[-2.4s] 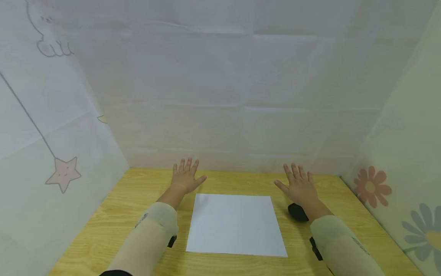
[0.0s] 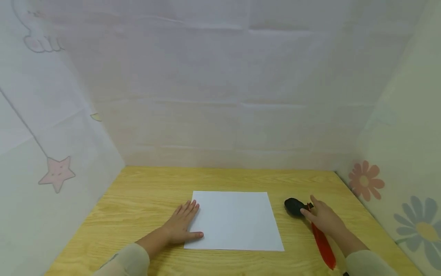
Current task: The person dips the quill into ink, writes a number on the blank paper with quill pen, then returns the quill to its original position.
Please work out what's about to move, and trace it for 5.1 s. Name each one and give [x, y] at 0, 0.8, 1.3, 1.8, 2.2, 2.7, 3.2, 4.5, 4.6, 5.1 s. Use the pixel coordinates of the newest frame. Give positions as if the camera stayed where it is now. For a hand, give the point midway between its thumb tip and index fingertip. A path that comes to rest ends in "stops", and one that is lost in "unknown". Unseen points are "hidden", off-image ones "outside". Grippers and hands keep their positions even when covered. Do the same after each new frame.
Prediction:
red feather quill pen: [320, 238] [320, 238] [321, 237] [325, 234] [324, 224] [317, 219] [307, 205] [326, 198] [336, 201] [336, 192]

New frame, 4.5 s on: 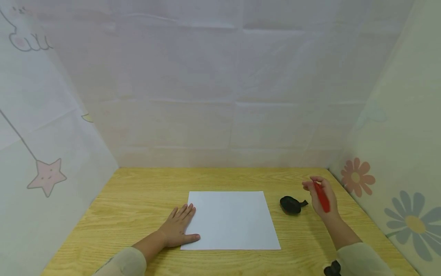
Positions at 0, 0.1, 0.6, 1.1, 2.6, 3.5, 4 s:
red feather quill pen: [321, 195] [331, 198] [330, 189] [325, 200] [319, 200] [301, 191] [275, 189]
right hand: [314, 180] [313, 180] [306, 184] [303, 198] [300, 203] [280, 190] [259, 189]

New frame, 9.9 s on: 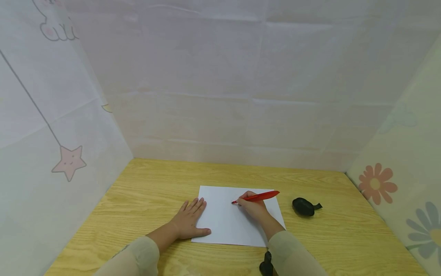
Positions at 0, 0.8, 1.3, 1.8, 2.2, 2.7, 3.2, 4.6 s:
red feather quill pen: [256, 197] [257, 199] [257, 200] [258, 200] [259, 201] [260, 202] [260, 202] [266, 203]
right hand: [243, 202] [243, 205] [244, 207] [244, 209] [245, 210] [246, 212] [248, 213] [254, 215]

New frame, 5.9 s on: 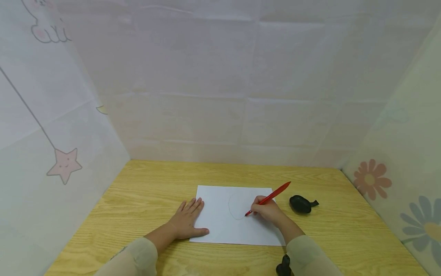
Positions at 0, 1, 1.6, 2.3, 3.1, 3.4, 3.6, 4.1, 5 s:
red feather quill pen: [269, 198] [271, 196] [270, 197] [269, 198] [265, 198] [263, 197] [263, 198] [261, 198] [257, 198]
right hand: [257, 210] [258, 206] [257, 205] [255, 204] [251, 203] [250, 203] [249, 203] [247, 203] [243, 205]

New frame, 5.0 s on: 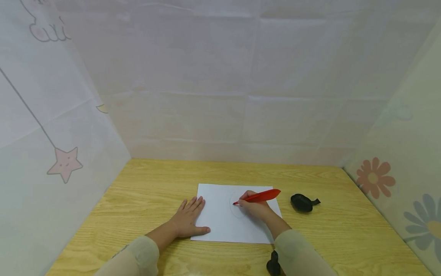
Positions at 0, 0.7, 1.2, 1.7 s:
red feather quill pen: [258, 197] [257, 198] [257, 198] [268, 192]
right hand: [243, 203] [242, 205] [242, 206] [250, 192]

